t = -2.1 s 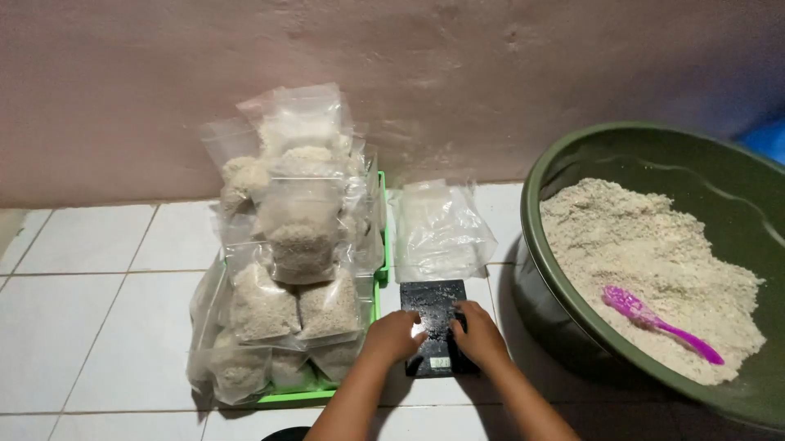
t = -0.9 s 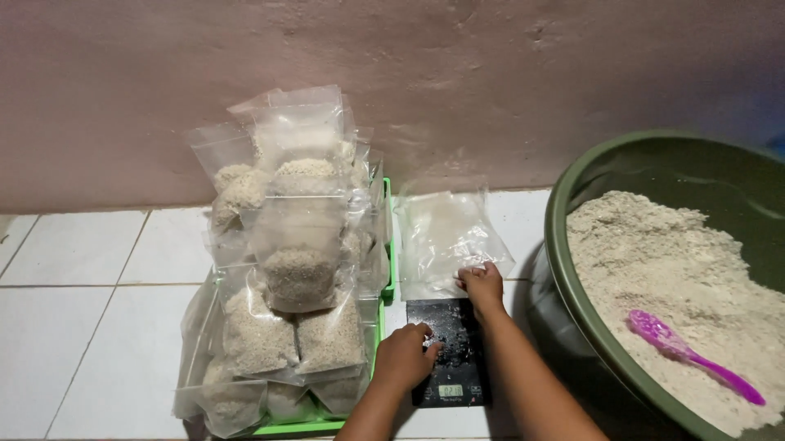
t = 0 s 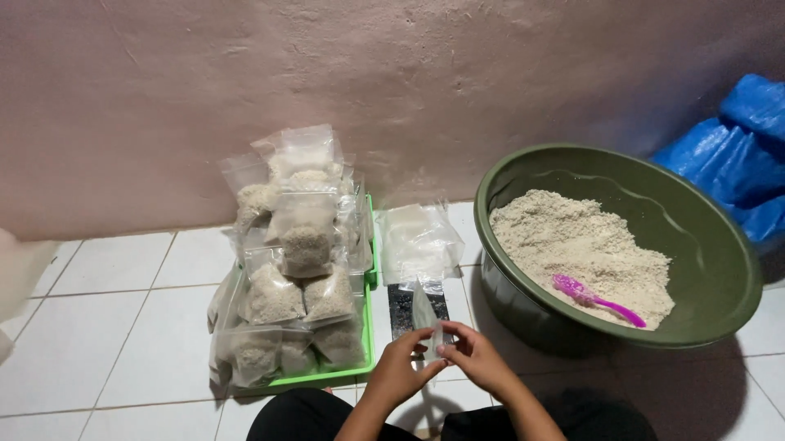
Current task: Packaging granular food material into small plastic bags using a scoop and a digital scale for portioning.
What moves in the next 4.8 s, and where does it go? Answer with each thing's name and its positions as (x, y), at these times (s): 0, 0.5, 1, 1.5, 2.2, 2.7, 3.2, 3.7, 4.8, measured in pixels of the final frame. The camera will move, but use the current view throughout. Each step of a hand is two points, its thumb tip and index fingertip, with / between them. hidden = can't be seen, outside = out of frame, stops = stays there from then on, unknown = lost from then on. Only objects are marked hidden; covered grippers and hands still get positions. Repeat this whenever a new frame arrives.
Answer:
clear zip plastic bag: (426, 318) (427, 329) (423, 317) (412, 316) (418, 319) (427, 326) (437, 334) (428, 340) (421, 325)
left hand: (447, 366)/(431, 333) (430, 369)/(431, 339) (430, 356)/(428, 342) (427, 349)/(428, 340) (428, 349)/(423, 343) (414, 350)/(415, 335) (444, 390)/(432, 310) (441, 358)/(429, 313) (434, 335)/(403, 291)
right hand: (441, 352)/(438, 326) (441, 361)/(436, 355) (436, 355)/(434, 336) (439, 348)/(433, 337) (442, 353)/(435, 336) (449, 350)/(437, 333) (455, 344)/(445, 325) (443, 336)/(441, 324) (630, 288)/(626, 284)

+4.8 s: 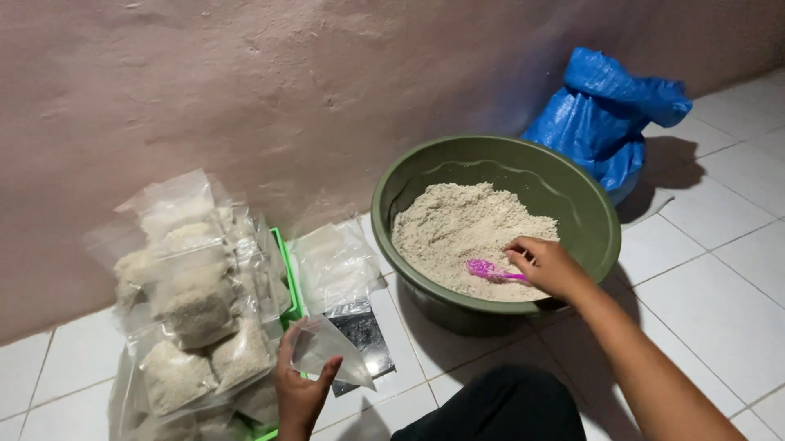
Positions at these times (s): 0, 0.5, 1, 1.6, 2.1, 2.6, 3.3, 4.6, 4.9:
clear zip plastic bag: (331, 352) (433, 212) (424, 225) (417, 231) (413, 223) (415, 223) (430, 230) (435, 237) (431, 241)
pink plastic scoop: (495, 273) (495, 273) (495, 273) (477, 264) (482, 199) (457, 227) (476, 218) (442, 205) (437, 187)
left hand: (345, 358)/(306, 322) (447, 205)/(417, 189) (437, 214)/(410, 199) (436, 222)/(414, 196) (434, 217)/(401, 190) (434, 218)/(404, 192) (448, 240)/(425, 203) (454, 248)/(428, 210) (448, 240)/(423, 207)
right hand: (512, 257)/(510, 254) (537, 256)/(536, 253) (529, 294)/(523, 287) (505, 276)/(504, 266) (509, 210)/(512, 214) (467, 235)/(470, 237) (509, 221)/(506, 229) (464, 195)/(471, 195) (466, 181)/(476, 183)

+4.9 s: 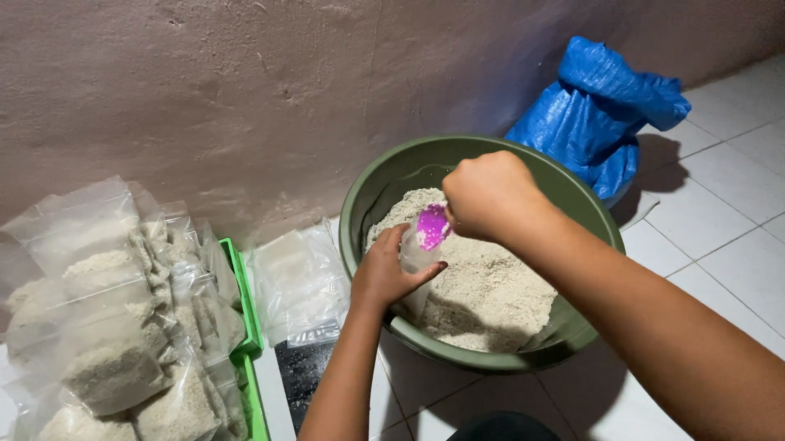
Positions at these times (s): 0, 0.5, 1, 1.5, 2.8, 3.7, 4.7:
clear zip plastic bag: (417, 269) (401, 241) (401, 247) (420, 249) (411, 250) (408, 241) (417, 247)
pink plastic scoop: (433, 227) (452, 283) (440, 290) (490, 207) (429, 210) (430, 270) (462, 207)
left hand: (438, 270)/(408, 227) (420, 240)/(385, 213) (418, 239)/(385, 216) (438, 265)/(407, 223) (432, 263)/(398, 221) (428, 257)/(393, 219) (435, 265)/(401, 223)
right hand: (463, 205)/(474, 206) (478, 272)/(478, 273) (457, 285)/(459, 293) (538, 205)/(538, 217) (467, 205)/(477, 209) (452, 270)/(449, 270) (513, 205)/(513, 211)

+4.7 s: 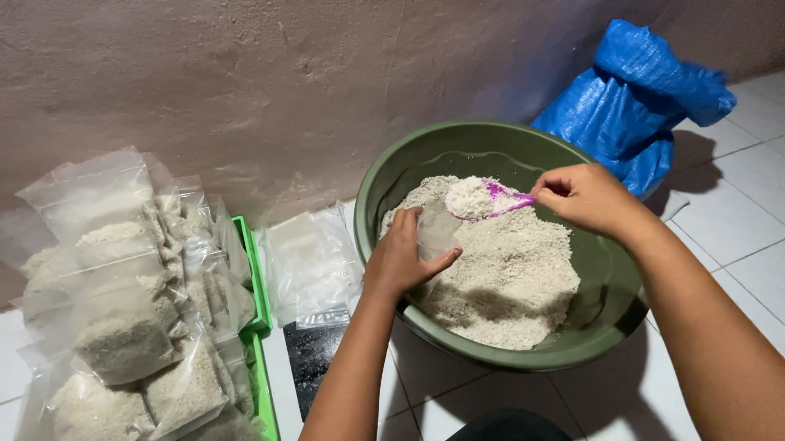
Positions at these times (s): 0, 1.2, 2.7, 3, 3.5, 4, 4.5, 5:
clear zip plastic bag: (437, 239) (428, 241) (433, 241) (435, 243) (430, 246) (430, 241) (427, 235) (451, 214)
pink plastic scoop: (487, 200) (456, 187) (480, 203) (465, 214) (451, 212) (467, 200) (486, 282) (495, 285)
left hand: (454, 259)/(421, 213) (449, 250)/(413, 213) (450, 256)/(419, 218) (452, 257)/(419, 218) (450, 257)/(416, 218) (450, 257)/(416, 218) (445, 251)/(411, 218) (479, 217)/(433, 197)
right hand: (541, 199)/(541, 206) (502, 186)/(514, 192) (525, 202)/(530, 210) (501, 206)/(519, 220) (490, 208)/(501, 218) (513, 198)/(521, 206) (494, 277)/(488, 245) (473, 238)/(467, 219)

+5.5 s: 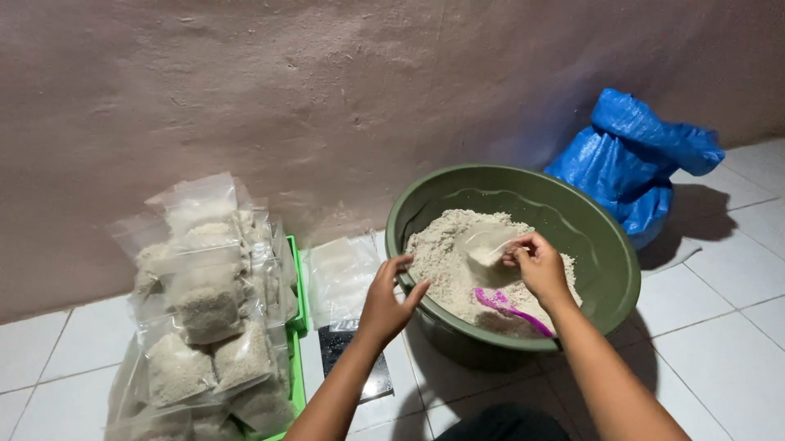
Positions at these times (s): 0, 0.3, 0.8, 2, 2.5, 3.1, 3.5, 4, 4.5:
clear zip plastic bag: (492, 254) (490, 230) (345, 332) (335, 347) (337, 352) stops
left hand: (430, 284)/(413, 259) (321, 356)/(327, 336) (305, 362)/(306, 334) (314, 351)/(315, 343) (327, 350)/(322, 348) (327, 350)/(321, 347) (317, 349)/(315, 343) (314, 349)/(314, 348) (327, 351)/(328, 349)
right hand: (519, 250)/(513, 245) (519, 226)/(520, 225) (375, 309)/(374, 312) (360, 340)/(357, 335) (353, 346)/(351, 343) (358, 348)/(353, 346) (352, 343)/(352, 339) (351, 347)/(350, 343) (354, 351)/(349, 349)

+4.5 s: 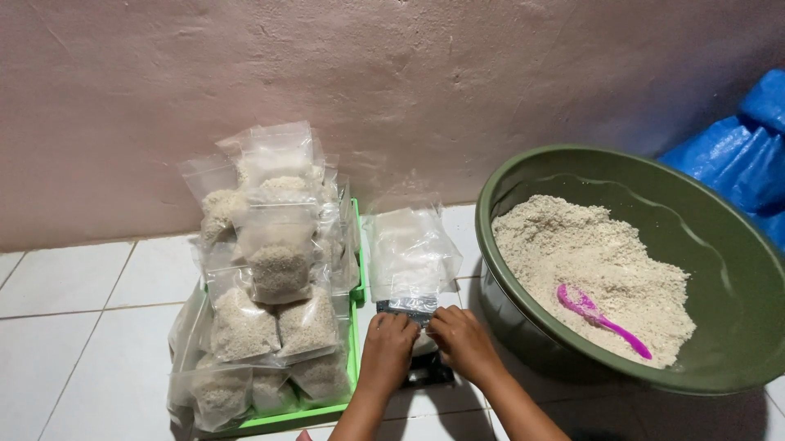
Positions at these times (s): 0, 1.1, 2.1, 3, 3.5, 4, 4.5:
left hand: (412, 336)/(414, 333) (403, 337)/(406, 333) (393, 329)/(397, 327) (402, 329)/(399, 322) stops
right hand: (439, 340)/(436, 337) (444, 333)/(445, 331) (455, 327)/(453, 324) (452, 323)/(449, 318) stops

